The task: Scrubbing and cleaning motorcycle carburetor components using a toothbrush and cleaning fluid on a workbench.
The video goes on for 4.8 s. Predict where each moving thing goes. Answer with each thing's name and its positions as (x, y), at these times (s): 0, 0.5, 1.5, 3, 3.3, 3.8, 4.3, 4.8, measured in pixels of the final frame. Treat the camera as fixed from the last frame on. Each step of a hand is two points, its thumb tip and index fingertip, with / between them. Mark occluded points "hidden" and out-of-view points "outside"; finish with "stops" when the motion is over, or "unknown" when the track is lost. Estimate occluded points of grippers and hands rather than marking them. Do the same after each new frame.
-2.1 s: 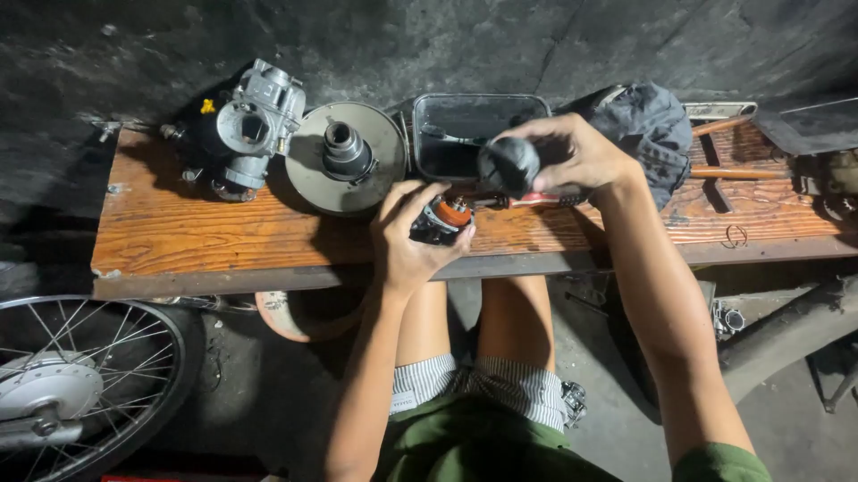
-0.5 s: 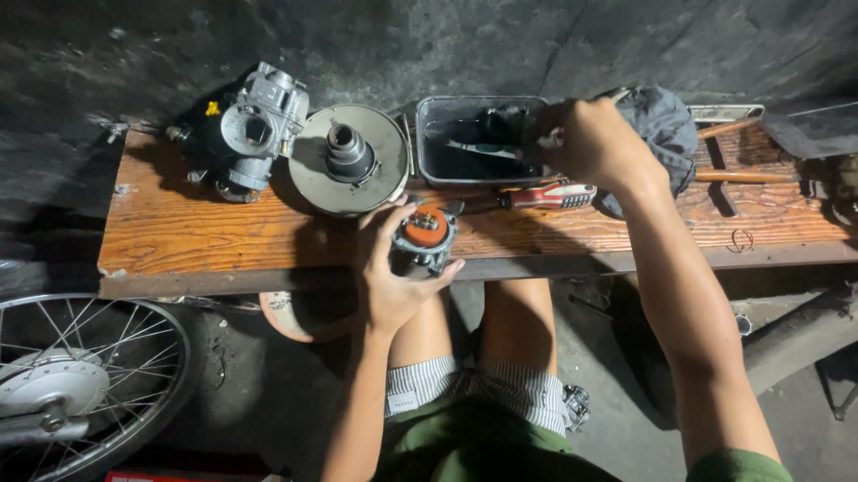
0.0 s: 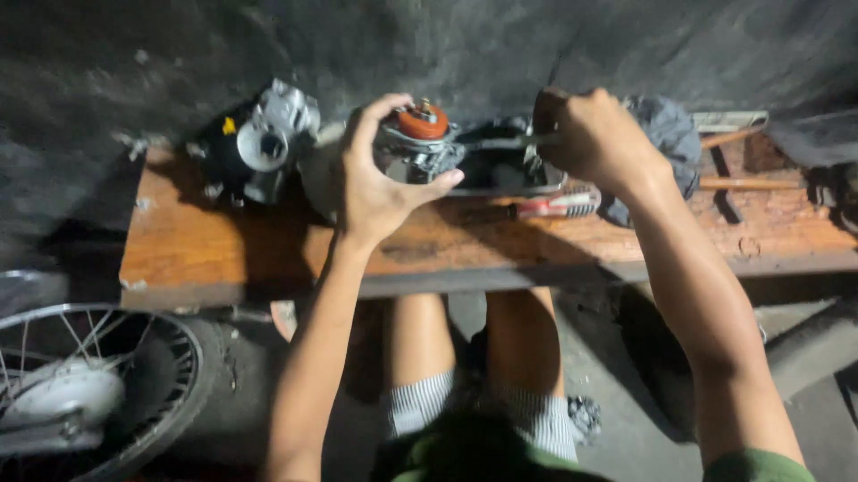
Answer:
small carburetor body with orange float: (418, 142) (466, 121) (475, 128) (470, 134) (471, 135) (471, 135) (476, 134) (475, 141)
green and white toothbrush: (516, 141) (535, 152) (564, 121) (567, 139) (566, 139) (569, 139) (577, 141) (575, 95)
left hand: (457, 173)/(406, 103) (499, 130)/(460, 86) (487, 167)/(485, 90) (486, 163)/(467, 94) (488, 165)/(468, 96) (489, 165)/(468, 97) stops
right hand: (557, 139)/(549, 136) (576, 141)/(551, 132) (593, 126)/(596, 108) (605, 142)/(600, 121) (603, 142)/(597, 123) (607, 142)/(601, 120) (617, 135)/(610, 127) (616, 106)/(607, 94)

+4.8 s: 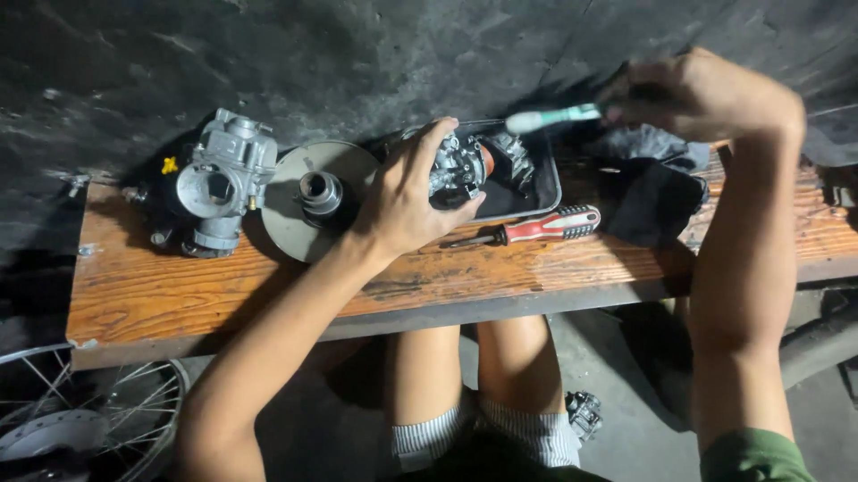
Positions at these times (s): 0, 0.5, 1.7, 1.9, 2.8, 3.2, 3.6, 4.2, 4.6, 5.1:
green and white toothbrush: (568, 115) (532, 142) (529, 157) (522, 150) (523, 156) (524, 153) (514, 153) (519, 163) (520, 154) (524, 154)
left hand: (480, 193)/(450, 125) (476, 202)/(439, 125) (475, 207)/(441, 127) (475, 207)/(439, 127) (476, 207)/(437, 126) (471, 200)/(437, 126) (473, 203)/(440, 119) (466, 205)/(441, 127) stops
right hand: (616, 121)/(604, 105) (560, 138)/(608, 140) (553, 153)/(579, 139) (547, 153)/(576, 140) (543, 155)/(580, 147) (545, 153)/(589, 153) (545, 149)/(561, 142) (542, 159)/(585, 159) (552, 152)/(576, 147) (557, 154)/(577, 146)

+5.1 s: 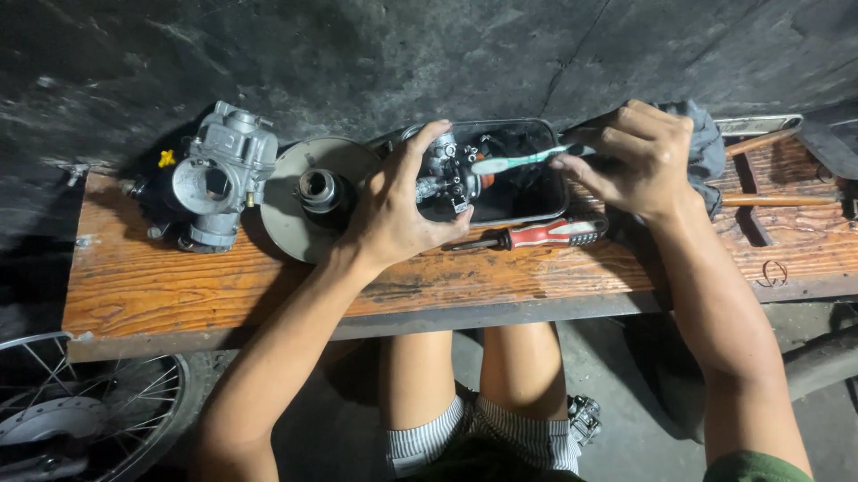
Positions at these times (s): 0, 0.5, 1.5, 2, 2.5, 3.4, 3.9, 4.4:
green and white toothbrush: (531, 158) (533, 159) (533, 147) (531, 145) (532, 147) (514, 162) (526, 160) (526, 176)
right hand: (565, 159)/(586, 152) (559, 155)/(596, 157) (561, 148)/(588, 148) (560, 148)/(602, 156) (562, 148)/(585, 145) (534, 162)/(561, 145) (544, 161)/(573, 141) (547, 171)/(576, 162)

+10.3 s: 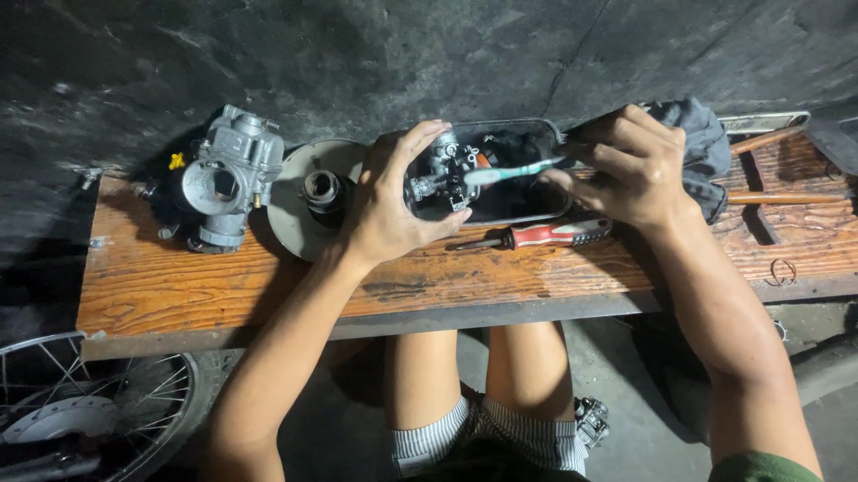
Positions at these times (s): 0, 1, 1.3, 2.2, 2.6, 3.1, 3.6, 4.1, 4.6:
left hand: (470, 217)/(441, 127) (468, 215)/(445, 135) (461, 208)/(460, 160) (465, 199)/(468, 168) (452, 179)/(450, 157) (454, 171)/(451, 144) (455, 218)/(454, 142) (455, 212)/(448, 141) (452, 212)/(453, 146)
right hand: (548, 165)/(572, 158) (551, 178)/(583, 172) (544, 168)/(601, 171) (551, 163)/(567, 150) (555, 159)/(571, 149) (555, 164)/(570, 153) (554, 161)/(571, 151) (558, 174)/(576, 160) (548, 171)/(574, 159)

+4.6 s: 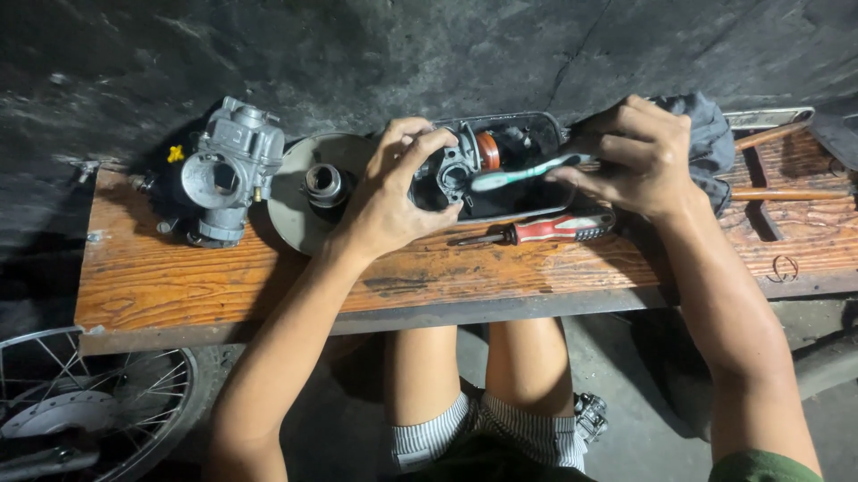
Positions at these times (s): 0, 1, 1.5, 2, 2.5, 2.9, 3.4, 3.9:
green and white toothbrush: (531, 171) (532, 173) (532, 169) (523, 181) (531, 169) (523, 178) (502, 192) (506, 170)
right hand: (552, 166)/(578, 154) (549, 170)/(580, 164) (549, 165)/(576, 153) (554, 173)/(577, 166) (562, 167)/(580, 153) (556, 175)/(580, 163) (532, 187)/(558, 179) (545, 168)/(560, 159)

